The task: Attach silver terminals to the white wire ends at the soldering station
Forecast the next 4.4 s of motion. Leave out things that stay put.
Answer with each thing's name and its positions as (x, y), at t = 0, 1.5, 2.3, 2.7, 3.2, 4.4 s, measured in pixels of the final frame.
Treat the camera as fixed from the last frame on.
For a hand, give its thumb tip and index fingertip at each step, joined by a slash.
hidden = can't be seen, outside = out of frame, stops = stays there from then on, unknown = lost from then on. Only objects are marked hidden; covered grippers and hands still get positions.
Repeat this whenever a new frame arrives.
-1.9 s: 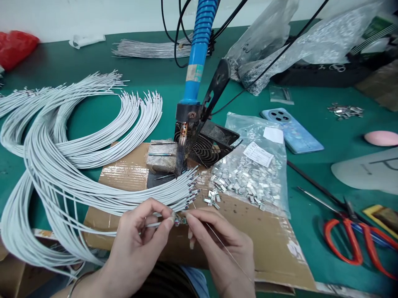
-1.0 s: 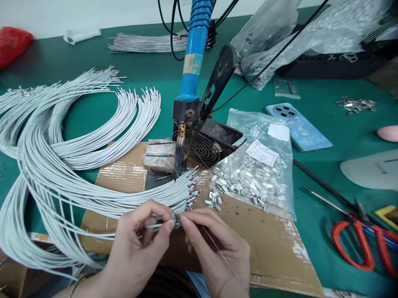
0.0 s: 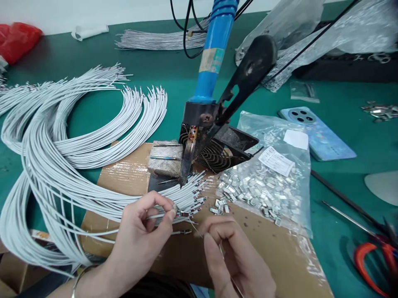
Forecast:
white wire with silver terminal: (158, 216) (160, 195) (159, 190) stops
thin solder wire: (221, 251) (217, 224) (222, 223) (222, 225) (222, 226) (219, 222)
left hand: (171, 209)/(171, 218) (177, 191)/(175, 196) (176, 185)/(174, 192) stops
right hand: (207, 230)/(207, 254) (195, 203)/(201, 217) (197, 198)/(202, 214) (197, 198)/(203, 214) (195, 200)/(201, 213) (194, 197)/(199, 211)

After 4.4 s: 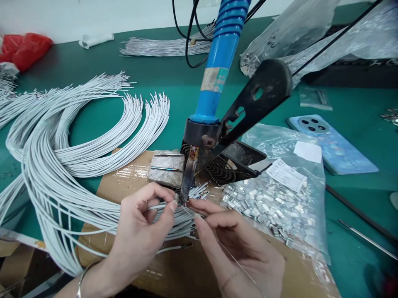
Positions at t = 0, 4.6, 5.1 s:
left hand: (173, 200)/(174, 209) (175, 234)/(176, 234) (173, 232)/(174, 234)

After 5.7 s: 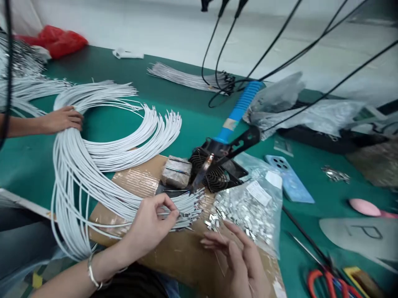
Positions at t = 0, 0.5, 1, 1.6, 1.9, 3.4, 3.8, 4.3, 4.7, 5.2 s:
white wire with silver terminal: (164, 213) (169, 211) (172, 204) (174, 199) (174, 199) (175, 194) stops
thin solder wire: (219, 262) (221, 256) (219, 243) (216, 236) (216, 235) stops
left hand: (180, 212)/(175, 215) (184, 211)/(179, 214) (183, 203)/(183, 209) (183, 199)/(184, 203) (183, 199)/(184, 202) (188, 195)/(188, 197) stops
right hand: (231, 236)/(224, 226) (205, 224)/(203, 237) (201, 215)/(202, 228) (198, 211)/(200, 223) (199, 209)/(201, 223) (201, 206)/(203, 217) stops

